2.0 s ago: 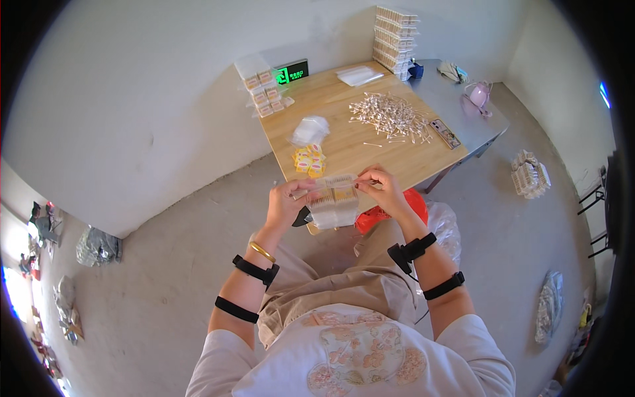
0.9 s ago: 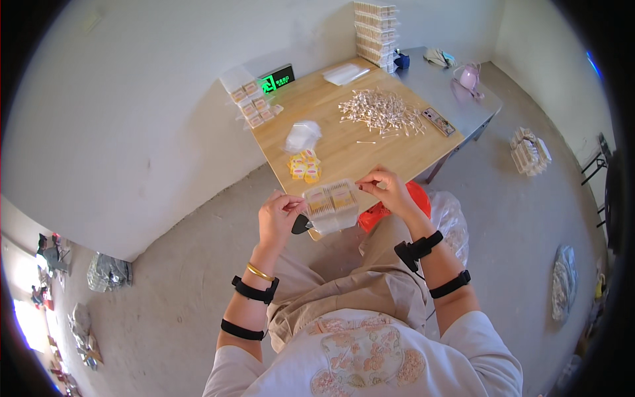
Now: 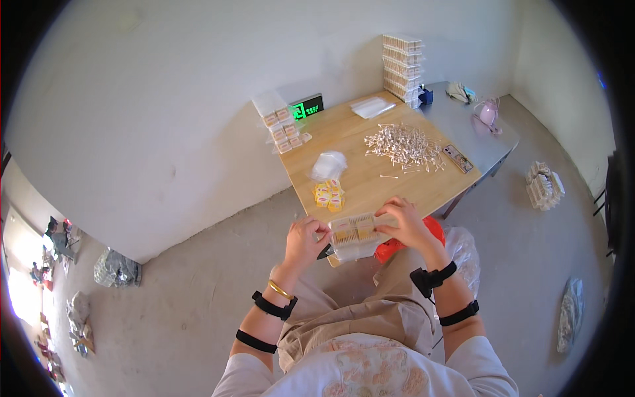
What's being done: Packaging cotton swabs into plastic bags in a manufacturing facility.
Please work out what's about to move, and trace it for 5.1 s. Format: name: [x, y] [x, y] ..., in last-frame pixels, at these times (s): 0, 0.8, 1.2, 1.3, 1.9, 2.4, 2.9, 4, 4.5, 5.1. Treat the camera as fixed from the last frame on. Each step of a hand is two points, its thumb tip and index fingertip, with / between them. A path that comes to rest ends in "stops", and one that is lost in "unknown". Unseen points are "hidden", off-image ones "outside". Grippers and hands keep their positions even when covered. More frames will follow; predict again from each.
left hand: [328, 235]/[324, 233] [345, 230]/[341, 226] [345, 230]/[340, 228] [345, 231]/[341, 229] [346, 232]/[342, 230] [344, 231]/[340, 229] [353, 228]/[350, 226] [353, 228]/[349, 228] [351, 230]/[348, 227] [357, 228]/[353, 224]
right hand: [378, 226]/[380, 218] [362, 227]/[363, 223] [362, 229]/[363, 225] [362, 228]/[363, 225] [365, 228]/[366, 224] [367, 226]/[369, 223] [375, 223]/[376, 219] [388, 222]/[389, 220] [379, 223]/[381, 219] [369, 222]/[371, 219]

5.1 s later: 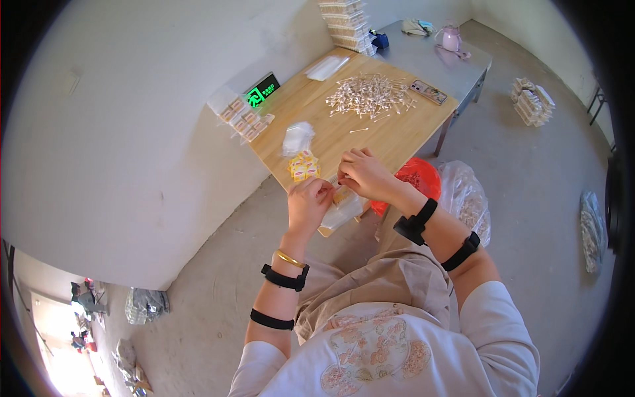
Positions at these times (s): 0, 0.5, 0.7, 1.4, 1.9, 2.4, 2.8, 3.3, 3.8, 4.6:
large clear bag of cotton swab packs: [341, 204] [342, 205] [340, 205] [333, 199] [337, 201] [338, 201] [336, 201] [330, 207] [327, 208] [356, 223]
left hand: [333, 192]/[329, 190] [332, 193]/[327, 193] [322, 197]/[318, 196] [303, 208]/[299, 210] [305, 212]/[307, 216] [306, 210]/[306, 212] [322, 211]/[309, 201] [323, 212]/[312, 194] [342, 224]/[316, 194] [355, 247]/[336, 220]
right hand: [345, 183]/[346, 179] [342, 189]/[343, 185] [344, 185]/[346, 182] [358, 178]/[362, 176] [363, 180]/[364, 183] [367, 182]/[366, 181] [361, 182]/[362, 168] [342, 212]/[326, 190] [342, 212]/[325, 190] [394, 200]/[389, 200]

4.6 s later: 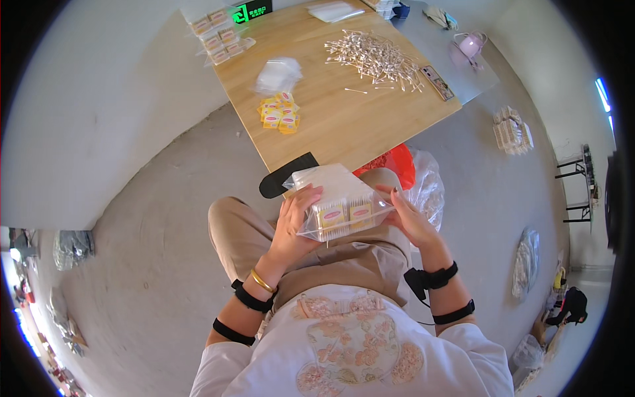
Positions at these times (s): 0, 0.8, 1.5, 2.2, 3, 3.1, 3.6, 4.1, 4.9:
large clear bag of cotton swab packs: [336, 201] [308, 149] [302, 147] [305, 156] [308, 155] [308, 155] [308, 155] [308, 157] [309, 152]
left hand: [331, 231]/[320, 198] [291, 192]/[300, 175] [316, 143]/[291, 124] [310, 146]/[282, 118] [246, 124]/[235, 122] [245, 126]/[232, 125] [246, 146]/[246, 144] [278, 161]/[279, 154] [303, 160]/[284, 152]
right hand: [391, 191]/[379, 186] [343, 178]/[338, 161] [315, 152]/[315, 126] [300, 128]/[300, 105] unknown

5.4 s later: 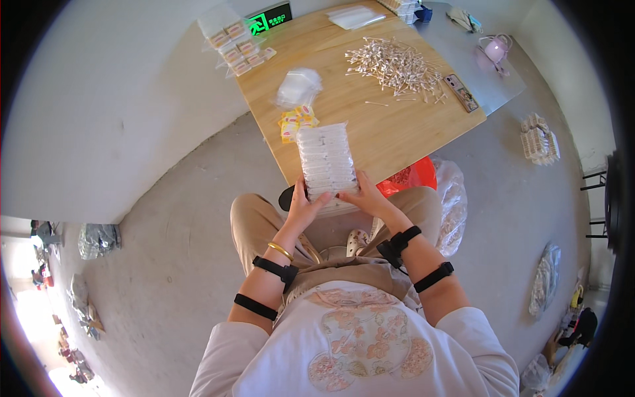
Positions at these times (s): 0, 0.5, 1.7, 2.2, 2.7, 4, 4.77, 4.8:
large clear bag of cotton swab packs: [327, 162] [327, 163] [317, 157] [283, 165] [305, 205] [315, 248] [304, 249] [305, 249]
left hand: [329, 194]/[306, 171] [327, 193]/[307, 174] [326, 201]/[321, 165] [249, 175]/[234, 157] [235, 225]/[244, 186] [253, 308]/[224, 212] [220, 295]/[214, 221] [220, 296]/[214, 220]
right hand: [336, 197]/[348, 168] [339, 202]/[348, 167] [345, 201]/[337, 193] [359, 186]/[349, 175] [372, 195]/[361, 157] [411, 215]/[378, 196] [401, 253]/[382, 200] [401, 254]/[382, 200]

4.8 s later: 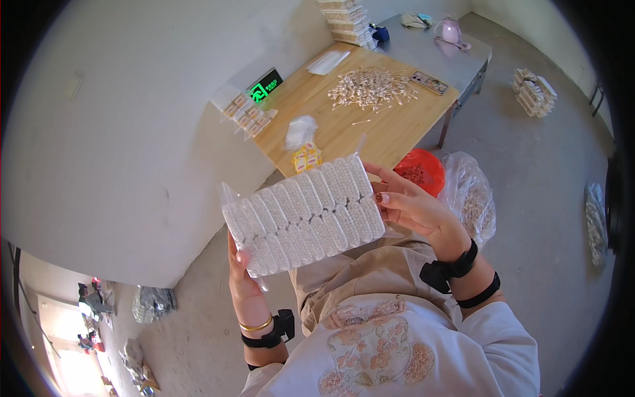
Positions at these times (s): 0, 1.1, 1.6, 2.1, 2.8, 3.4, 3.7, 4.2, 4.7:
large clear bag of cotton swab packs: [304, 215] [315, 221] [320, 224] [316, 227] [319, 214] [213, 115] [214, 89] [224, 92] [221, 91]
right hand: [377, 197]/[358, 171] [384, 202]/[364, 166] [388, 204]/[369, 165] [400, 214]/[378, 156] [376, 194]/[368, 163] [367, 191]/[365, 179] [369, 166]/[370, 152] [370, 163]/[370, 143] [369, 163]/[368, 143]

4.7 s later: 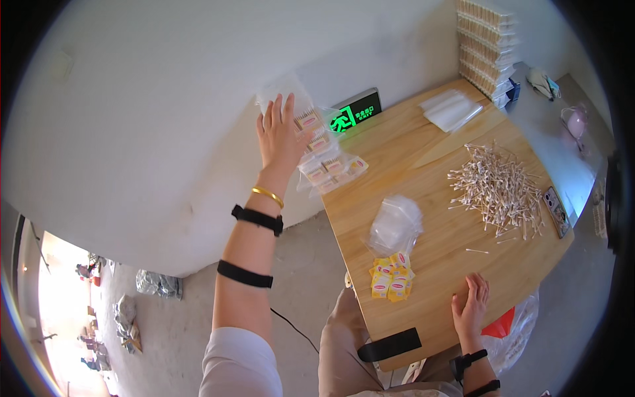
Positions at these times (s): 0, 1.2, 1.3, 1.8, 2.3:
small clear plastic bag: hidden [395, 224] [395, 224] [397, 222] [394, 299]
left hand: [308, 133]/[294, 98] [356, 326]/[355, 327] [359, 325]/[357, 326] [358, 328]/[356, 329] [355, 325]/[354, 324]
right hand: [458, 299]/[470, 278] [401, 262]/[405, 245] [397, 250]/[400, 231] [404, 226]/[403, 224] [403, 304]/[404, 302]

